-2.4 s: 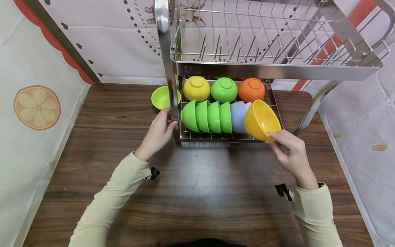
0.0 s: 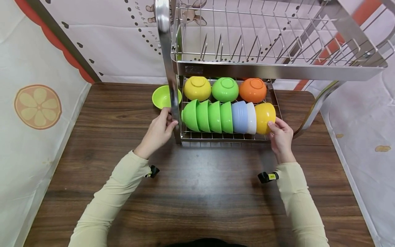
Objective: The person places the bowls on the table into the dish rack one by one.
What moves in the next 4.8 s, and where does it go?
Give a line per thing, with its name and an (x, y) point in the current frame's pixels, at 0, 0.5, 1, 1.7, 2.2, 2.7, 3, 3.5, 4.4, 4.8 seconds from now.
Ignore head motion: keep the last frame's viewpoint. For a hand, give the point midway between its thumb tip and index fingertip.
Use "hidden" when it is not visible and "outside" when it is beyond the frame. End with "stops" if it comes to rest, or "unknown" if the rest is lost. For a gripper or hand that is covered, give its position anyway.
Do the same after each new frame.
left hand: (173, 117) (172, 117) (172, 117) (172, 117) (172, 117) (173, 117) (173, 118) (172, 117) (173, 118) (167, 108)
right hand: (268, 119) (263, 121) (262, 122) (268, 119) (305, 113) (316, 116) (311, 118) stops

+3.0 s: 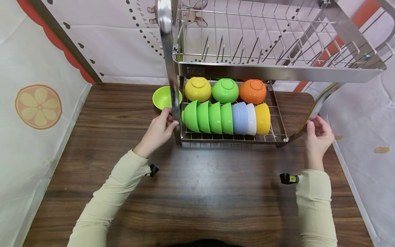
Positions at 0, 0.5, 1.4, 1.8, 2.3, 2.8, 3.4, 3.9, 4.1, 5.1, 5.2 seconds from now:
lime green bowl: (167, 99) (167, 99) (167, 99) (167, 99) (167, 99) (167, 99) (167, 99) (165, 102) (160, 105) (149, 132) (150, 136)
left hand: (173, 118) (173, 118) (174, 119) (168, 109) (155, 98) (151, 98) (152, 100) (148, 100) (142, 102) (130, 122) (131, 127)

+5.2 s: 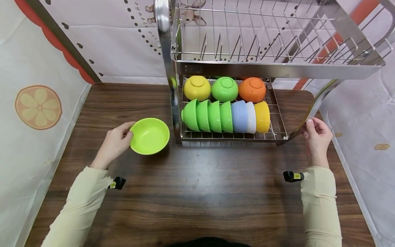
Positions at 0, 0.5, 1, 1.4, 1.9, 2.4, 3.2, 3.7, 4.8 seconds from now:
lime green bowl: (149, 136) (164, 151) (182, 154) (191, 154) (199, 151) (208, 151) (213, 153) (217, 152) (276, 125)
left hand: (131, 126) (146, 139) (165, 143) (174, 141) (183, 139) (192, 139) (198, 139) (203, 137) (166, 109)
right hand: (308, 119) (308, 118) (307, 118) (308, 118) (309, 118) (264, 130) (217, 173) (220, 172) (285, 137)

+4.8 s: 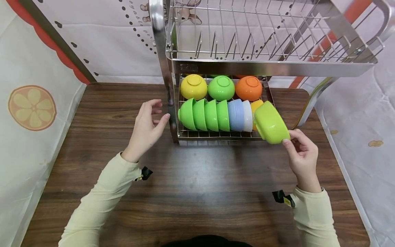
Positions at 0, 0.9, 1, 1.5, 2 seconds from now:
lime green bowl: (272, 123) (286, 115) (284, 115) (277, 115) (272, 116)
right hand: (281, 135) (293, 121) (291, 121) (283, 119) (276, 118)

